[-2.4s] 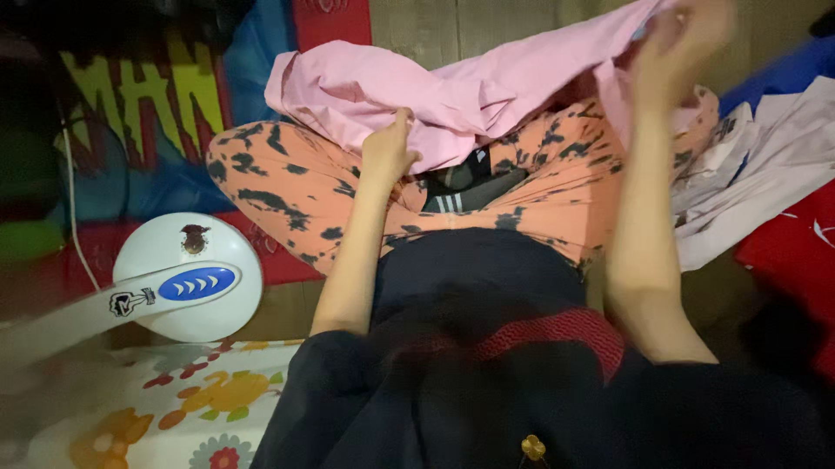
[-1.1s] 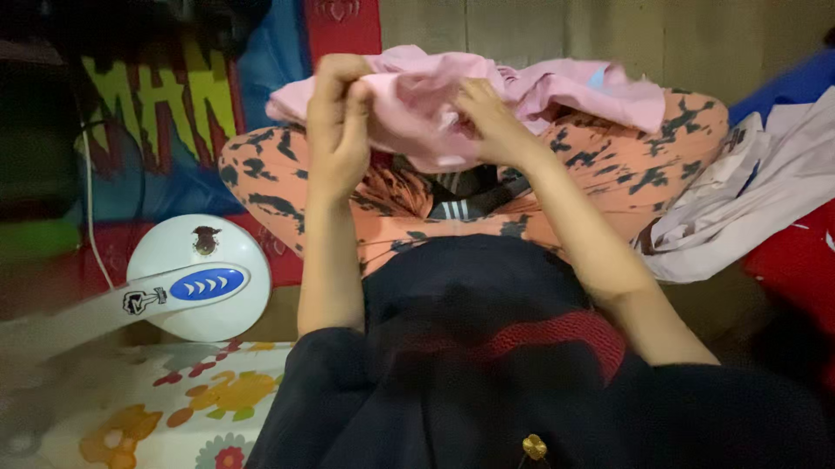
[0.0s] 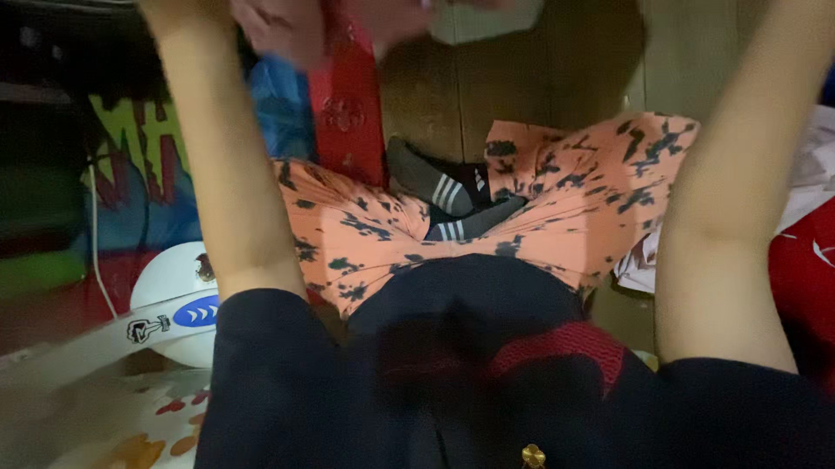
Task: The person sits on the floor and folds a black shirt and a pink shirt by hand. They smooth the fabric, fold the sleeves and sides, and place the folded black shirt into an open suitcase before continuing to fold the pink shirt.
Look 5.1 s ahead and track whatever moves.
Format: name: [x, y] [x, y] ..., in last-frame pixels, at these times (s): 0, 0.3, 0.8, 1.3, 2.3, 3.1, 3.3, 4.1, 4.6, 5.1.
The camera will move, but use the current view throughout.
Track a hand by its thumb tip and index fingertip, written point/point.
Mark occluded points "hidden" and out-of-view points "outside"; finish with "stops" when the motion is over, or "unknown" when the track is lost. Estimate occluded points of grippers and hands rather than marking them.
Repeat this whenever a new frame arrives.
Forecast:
pink shirt: [378, 16] [508, 30] [483, 74] [471, 69] [446, 50] [445, 9] [441, 12] [448, 22] [456, 43] [456, 44]
left hand: [315, 61]/[297, 14] [349, 105]/[355, 81] [355, 109]/[355, 87] [313, 87]/[290, 83] [386, 56]/[369, 22] outside outside [314, 89]/[287, 62] [392, 143]/[375, 117] [384, 142]/[369, 117]
right hand: [716, 32]/[720, 19] [741, 51]/[739, 28] [597, 109]/[611, 76] [518, 113]/[530, 86] [482, 64]/[499, 22] [478, 7]/outside [476, 11]/outside [573, 64]/[610, 31] [529, 133]/[548, 121] [646, 102]/[655, 94]

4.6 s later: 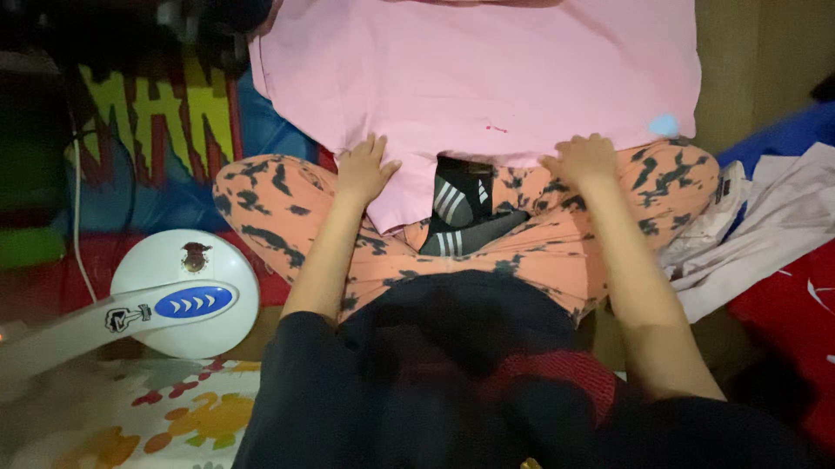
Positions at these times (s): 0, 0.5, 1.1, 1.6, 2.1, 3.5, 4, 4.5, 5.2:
pink shirt: [470, 65] [469, 67] [471, 75] [476, 77] [480, 79] [487, 34] [476, 17] [466, 21] [473, 40]
left hand: [399, 164]/[382, 136] [391, 162]/[376, 136] [347, 104]/[339, 107] [342, 130]/[307, 99] [394, 182]/[385, 133] unknown
right hand: [541, 160]/[561, 148] [665, 137]/[674, 130] [644, 158]/[670, 141] [551, 170]/[561, 143] [565, 179]/[572, 144] [715, 34]/[718, 24] [647, 38]/[666, 20] [657, 58]/[681, 48] [652, 71]/[685, 53]

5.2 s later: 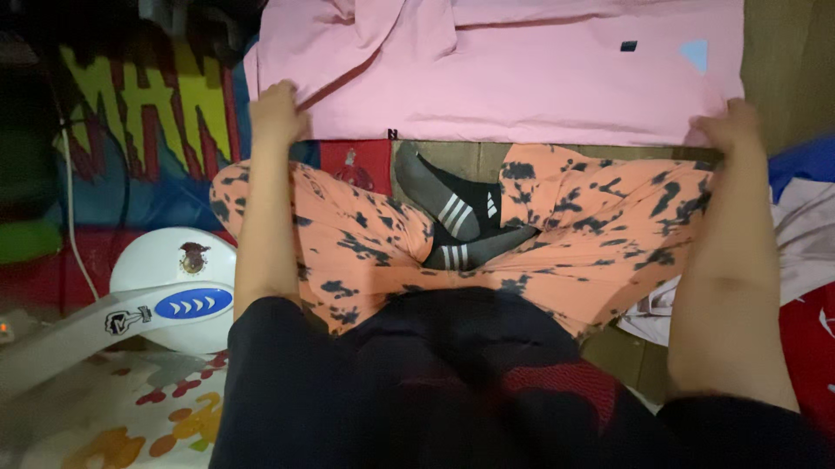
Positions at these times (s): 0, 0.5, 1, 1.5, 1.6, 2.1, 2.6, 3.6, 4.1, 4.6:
left hand: [302, 113]/[293, 91] [326, 59]/[326, 34] [332, 50]/[320, 17] [440, 75]/[443, 56] [459, 82]/[458, 57] [464, 85]/[449, 49] [467, 86]/[452, 49] [466, 87]/[454, 49] [462, 86]/[449, 48] [460, 98]/[449, 56]
right hand: [685, 113]/[722, 96] [702, 79]/[715, 65] [696, 66]/[718, 47] [544, 60]/[565, 26] [486, 76]/[495, 44] [562, 67]/[588, 29] [622, 63]/[668, 27] [709, 127]/[758, 93] [548, 119]/[556, 74] [616, 88]/[661, 57]

